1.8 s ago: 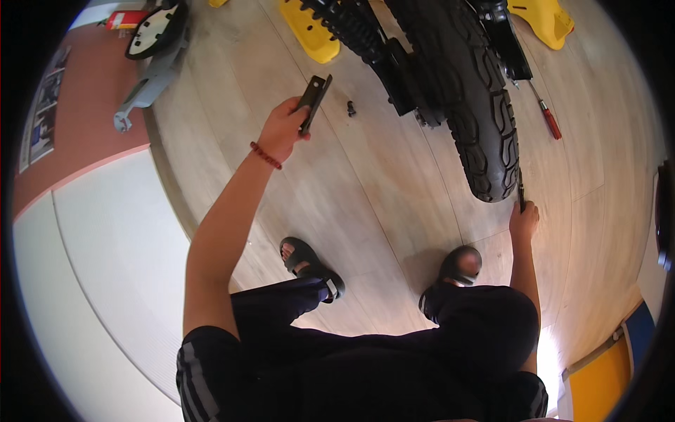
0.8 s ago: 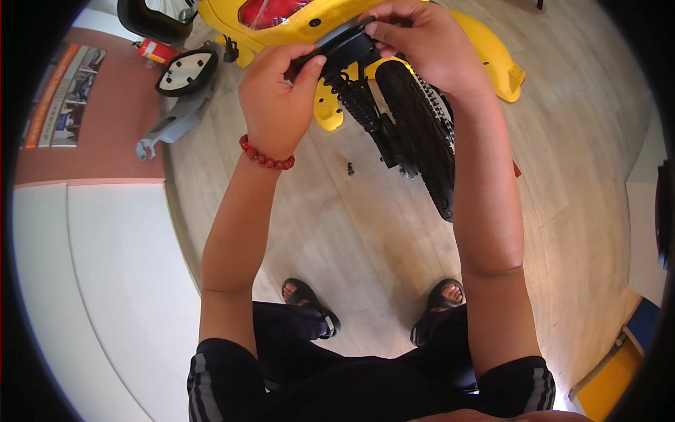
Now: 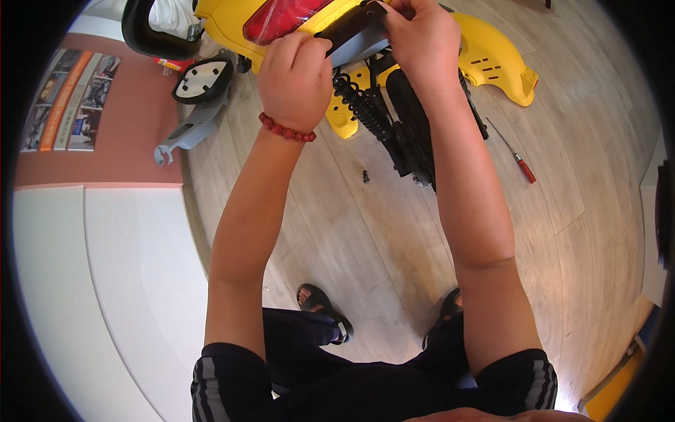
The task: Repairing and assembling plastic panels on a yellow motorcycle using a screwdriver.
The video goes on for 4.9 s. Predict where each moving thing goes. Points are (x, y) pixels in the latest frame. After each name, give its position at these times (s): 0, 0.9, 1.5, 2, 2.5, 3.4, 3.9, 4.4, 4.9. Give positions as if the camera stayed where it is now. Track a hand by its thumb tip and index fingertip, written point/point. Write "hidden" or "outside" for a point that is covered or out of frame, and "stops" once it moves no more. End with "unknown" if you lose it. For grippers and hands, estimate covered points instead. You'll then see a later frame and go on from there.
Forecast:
black metal bracket plate: (350, 28) (339, 29) (362, 38) (339, 33) (338, 24) (331, 30) (329, 30) (333, 26) (333, 23)
left hand: (323, 51)/(327, 43) (312, 44)/(299, 37) (350, 63)/(362, 52) (317, 51)/(310, 44) (319, 60)/(311, 52) (324, 55)/(316, 49) (322, 56)/(314, 50) stops
right hand: (387, 9)/(394, 14) (386, 13)/(381, 5) (380, 31)/outside (374, 22)/(380, 16) (374, 19)/(382, 15) (380, 11)/(388, 9) (379, 17)/(390, 12) (386, 18)/(390, 12) (388, 18)/(388, 11)

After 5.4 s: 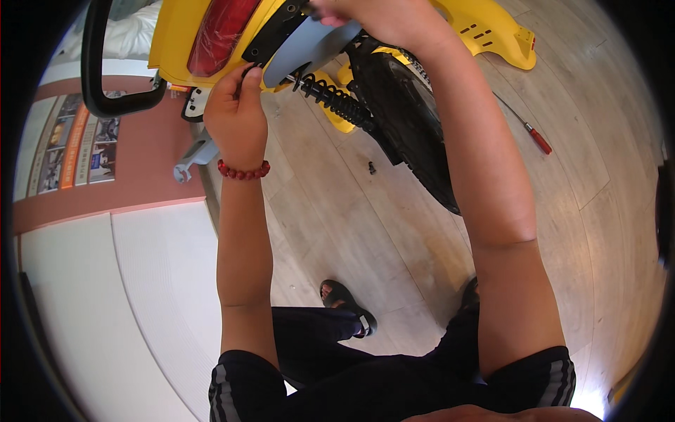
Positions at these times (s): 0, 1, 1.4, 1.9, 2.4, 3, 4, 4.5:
black metal bracket plate: (274, 34) (290, 47) (283, 25) (283, 41) (278, 34) (274, 36) (269, 40) (276, 48)
left hand: (254, 72)/(249, 67) (246, 86)/(262, 72) (274, 60)/(295, 49) (264, 63)/(268, 59) (259, 57)/(238, 71) (254, 55)/(240, 73) (267, 70)/(263, 59) (237, 79)/(243, 74)
right hand: outside/(334, 11) outside/(318, 13) (294, 67)/(292, 70) (327, 22)/(310, 13) (310, 21)/(305, 9) (304, 25)/(313, 15) (296, 22)/(306, 11) outside/(319, 4)

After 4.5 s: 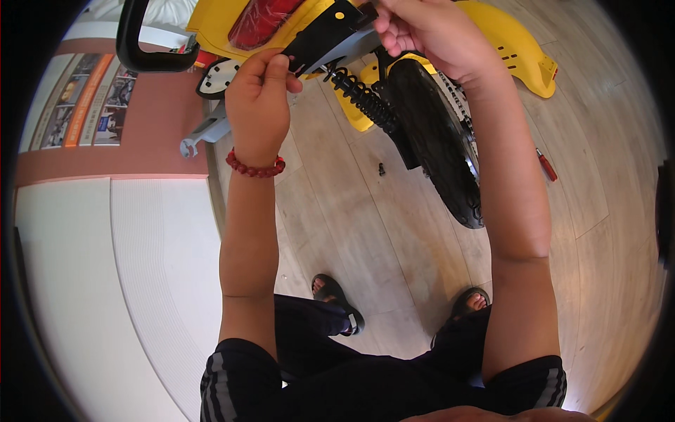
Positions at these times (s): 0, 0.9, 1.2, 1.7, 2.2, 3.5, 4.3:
black metal bracket plate: (326, 36) (373, 125) (348, 92) (327, 28) (318, 27) (325, 21) (324, 19)
left hand: (280, 58)/(284, 55) (329, 84)/(342, 82) (322, 67)/(335, 49) (310, 58)/(297, 49) (315, 55)/(302, 39) (315, 53)/(307, 41) (314, 54)/(305, 51)
right hand: outside/(377, 3) (351, 83)/(346, 93) (353, 73)/(342, 67) (362, 9)/(367, 7) (352, 5)/(358, 3) (362, 15)/(373, 4) (364, 10)/(376, 3)

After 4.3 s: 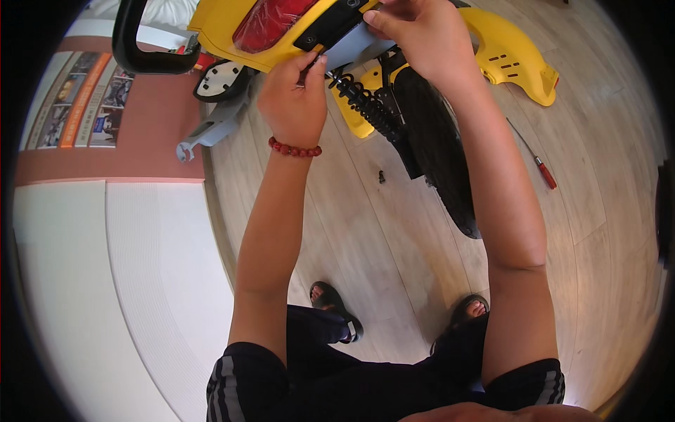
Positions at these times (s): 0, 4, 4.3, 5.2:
small black bolt: (381, 174) (362, 171) (361, 163) hidden
right hand: (376, 16)/(389, 10) (361, 181)/(358, 167) (358, 172)/(357, 160) (404, 8)/(411, 0)

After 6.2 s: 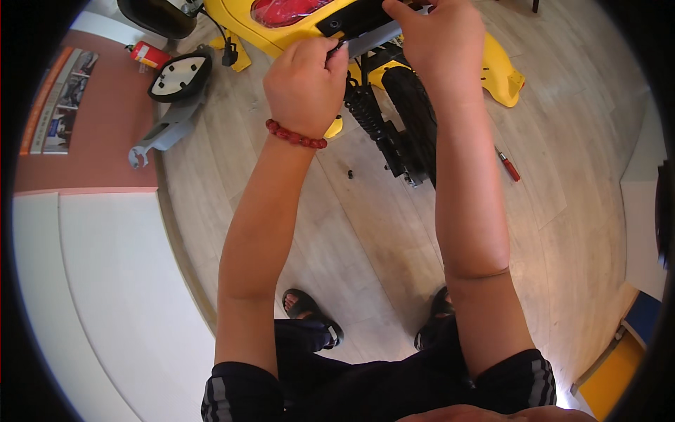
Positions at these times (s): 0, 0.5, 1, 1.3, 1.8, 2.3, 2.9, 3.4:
black metal bracket plate: (354, 19) (354, 19) (355, 22) (356, 20) (355, 19) (358, 20) (354, 21) outside
left hand: (343, 49)/(334, 44) (341, 47)/(333, 44) (343, 48)/(335, 44) (344, 48)/(334, 46) (344, 47)/(335, 45) (344, 49)/(335, 47) (340, 53)/(332, 49) (306, 28)/(291, 29)
right hand: (403, 3)/outside outside/(412, 11) (404, 5)/(415, 6) outside/(410, 5) (408, 0)/(417, 2) (407, 4)/(421, 6) outside (556, 128)/(559, 125)

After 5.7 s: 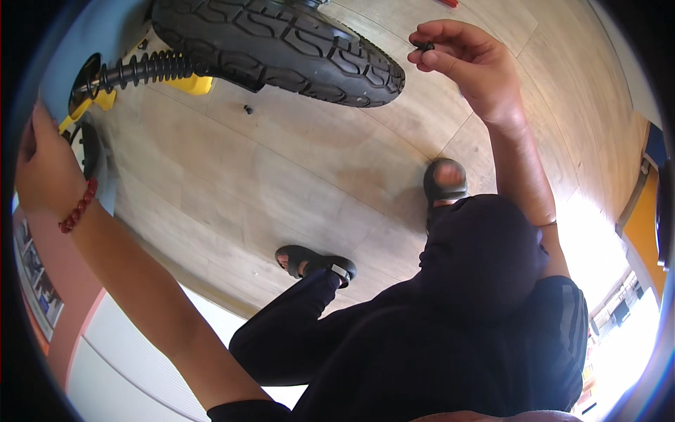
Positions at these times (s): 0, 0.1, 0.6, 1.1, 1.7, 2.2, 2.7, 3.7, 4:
small black bolt: (424, 46) (423, 45) (432, 54) (440, 43) hidden hidden hidden hidden hidden
right hand: (429, 55)/(419, 30) (429, 54)/(423, 30) (428, 63)/(440, 31) (447, 49)/(437, 29) unknown

